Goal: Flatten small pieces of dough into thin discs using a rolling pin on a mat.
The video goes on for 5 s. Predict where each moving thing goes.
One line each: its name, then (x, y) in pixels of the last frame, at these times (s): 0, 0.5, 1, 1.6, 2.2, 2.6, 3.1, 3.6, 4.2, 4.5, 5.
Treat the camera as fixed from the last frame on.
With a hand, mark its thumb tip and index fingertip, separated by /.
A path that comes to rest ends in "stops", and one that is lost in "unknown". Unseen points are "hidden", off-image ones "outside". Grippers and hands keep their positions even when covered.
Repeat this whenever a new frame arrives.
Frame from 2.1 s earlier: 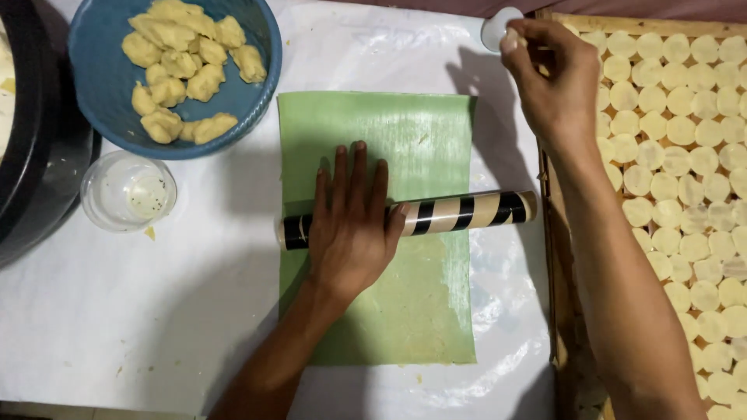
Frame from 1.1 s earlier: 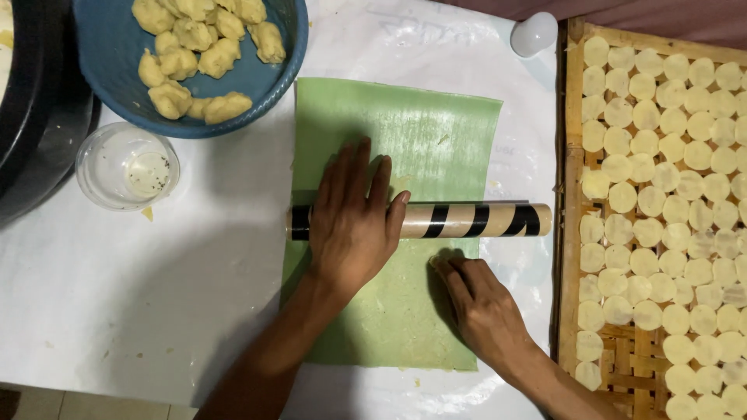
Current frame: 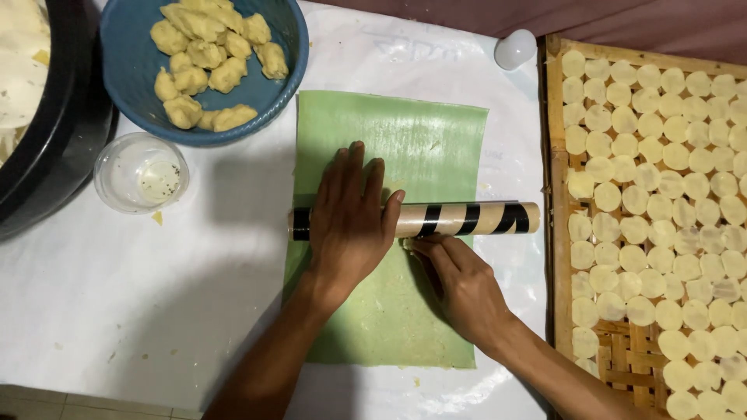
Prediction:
black-striped rolling pin: (413, 219) (418, 224) (423, 230) (418, 279) (421, 266) (428, 253) (423, 227) (423, 216) (431, 210) (431, 236) (436, 250)
left hand: (403, 188)/(379, 162) (413, 221)/(394, 184) (397, 256)/(392, 219) (405, 293)/(392, 248) (423, 281)/(394, 216) (406, 271)/(399, 235) (407, 214)/(393, 168) (412, 198)/(396, 149) (412, 230)/(390, 174) (417, 288)/(398, 227) (423, 316)/(407, 252)
right hand: (422, 255)/(419, 249) (425, 277)/(409, 250) (479, 308)/(443, 270) (454, 295)/(463, 244) (445, 273)/(462, 214) (455, 260)/(468, 210) (447, 197)/(444, 156) (446, 182)/(447, 142) (457, 210)/(472, 160) (468, 259)/(474, 211) (470, 277)/(481, 223)

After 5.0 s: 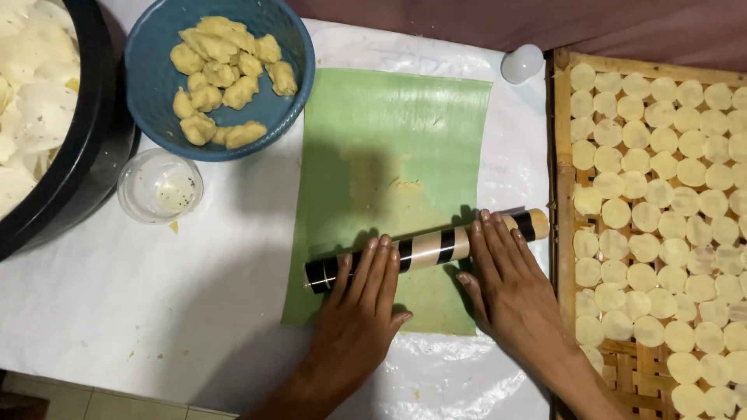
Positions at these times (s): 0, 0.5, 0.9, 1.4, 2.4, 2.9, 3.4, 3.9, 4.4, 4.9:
black-striped rolling pin: (427, 250) (414, 201) (417, 179) (425, 151) (413, 199) (413, 220) (412, 218) (413, 244) (408, 261) (412, 264)
yellow dough lump: (240, 92) (240, 92) (240, 92) (240, 92) (240, 92) (240, 92) (240, 92) (240, 92) (240, 92) (242, 77)
left hand: (414, 316)/(396, 250) (366, 211)/(379, 185) (407, 176)/(388, 131) (432, 85)/(401, 24) (407, 142)/(385, 86) (400, 223)/(376, 169) (403, 233)/(378, 177) (403, 299)/(386, 237) (344, 236)/(342, 217) (322, 192)/(302, 221)
right hand: (460, 278)/(473, 223) (424, 224)/(438, 184) (423, 183)/(445, 139) (461, 91)/(478, 56) (438, 170)/(445, 137) (419, 230)/(436, 181) (419, 231)/(431, 180) (430, 286)/(432, 234) (390, 111)/(401, 65) (252, 103)/(255, 73)

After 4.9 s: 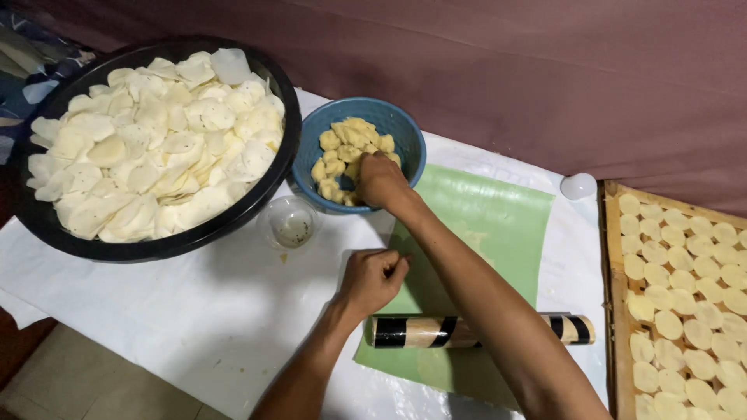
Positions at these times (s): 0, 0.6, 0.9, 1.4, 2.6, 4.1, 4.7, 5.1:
black-striped rolling pin: (480, 330) (480, 330) (480, 330) (480, 330) (480, 330) (480, 330) (398, 274) (388, 285)
yellow dough lump: (356, 170) (360, 162) (362, 157) (429, 186) (535, 329) (665, 329) (652, 331) (652, 331)
left hand: (406, 259)/(387, 279) (401, 262)/(395, 272) (410, 252)/(397, 270) (410, 249)/(394, 265) (479, 344)/(479, 302) (524, 339)/(516, 334) (399, 296)/(381, 269) (387, 312)/(370, 281)
right hand: (357, 189)/(363, 170) (351, 169)/(368, 146) (355, 163)/(367, 148) (420, 199)/(415, 176) (539, 338)/(537, 327) (658, 335)/(684, 313) (538, 350)/(529, 329) (533, 362)/(509, 318)

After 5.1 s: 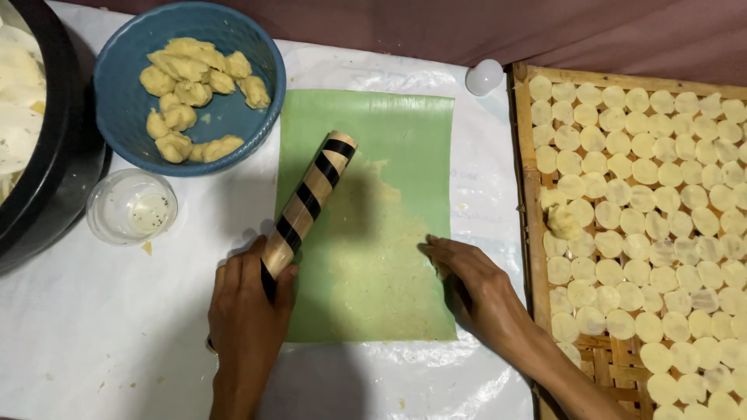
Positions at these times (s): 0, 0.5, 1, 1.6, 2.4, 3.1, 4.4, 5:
black-striped rolling pin: (287, 238) (328, 241) (403, 270) (400, 259) (404, 240) (402, 264) (392, 284) (387, 299)
small dough piece: (439, 268) (441, 265) (436, 284) (430, 308) stops
left hand: (292, 268)/(263, 239) (314, 284)/(286, 243) (386, 289)/(383, 246) (401, 266)/(395, 219) (407, 221)/(390, 168) (409, 279)/(407, 235) (413, 261)/(405, 211) (402, 320)/(397, 268)
right hand: (453, 281)/(423, 245) (451, 238)/(450, 224) (512, 207)/(507, 191) (456, 221)/(455, 182) (453, 186)/(469, 150) (454, 244)/(466, 199) (441, 294)/(453, 247) (468, 321)/(447, 278)

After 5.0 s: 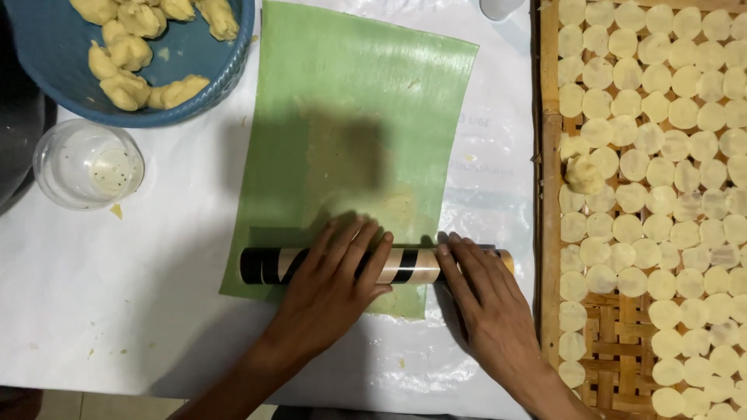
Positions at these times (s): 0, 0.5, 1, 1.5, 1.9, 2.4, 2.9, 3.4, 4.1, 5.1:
black-striped rolling pin: (376, 266) (382, 273) (377, 266) (378, 304) (383, 276) (379, 263) (374, 267) (386, 250) (381, 245) (382, 220)
left hand: (392, 287)/(387, 236) (379, 273)/(400, 246) (408, 276)/(390, 216) (374, 315)/(382, 280) (397, 286)/(398, 247) (408, 261)/(386, 202) (401, 280)/(394, 242) (406, 261)/(392, 216) (410, 255)/(380, 200) (404, 241)/(380, 192)
right hand: (462, 288)/(442, 247) (456, 299)/(458, 253) (450, 265)/(450, 213) (431, 336)/(446, 272) (450, 279)/(464, 227) (453, 252)/(472, 197) (461, 247)/(485, 190) (452, 213)/(455, 165) (448, 214)/(468, 152) (431, 164)/(458, 112)

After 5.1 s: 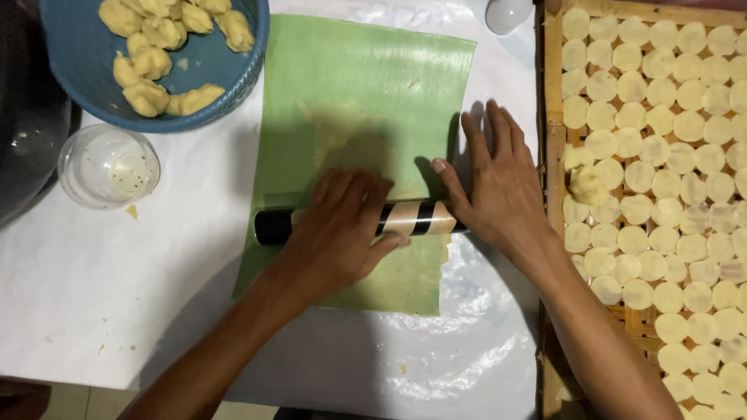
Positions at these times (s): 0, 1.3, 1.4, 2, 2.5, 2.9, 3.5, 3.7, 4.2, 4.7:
black-striped rolling pin: (388, 219) (391, 245) (394, 270) (391, 239) (409, 320) (409, 347) (274, 305) (269, 312) (221, 291) (226, 288)
thin flattened dough sheet: (356, 163) (356, 163) (356, 163) (356, 163) (356, 163) (356, 163) (374, 211) (377, 212) (369, 215) (371, 209)
left hand: (409, 241)/(386, 191) (432, 275)/(397, 200) (428, 333)/(395, 254) (412, 196)/(374, 130) (412, 382)/(401, 327) (389, 363)/(395, 334) (332, 344)/(321, 323) (326, 344)/(315, 320) (303, 327)/(290, 314) (299, 317)/(288, 305)
right hand: (439, 164)/(468, 111) (447, 260)/(475, 201) (451, 310)/(469, 254) (435, 210)/(462, 149) (454, 375)/(470, 331) (465, 374)/(448, 369) (433, 331)/(441, 314) (420, 325)/(421, 313) (464, 300)/(441, 284) (459, 287)/(445, 273)

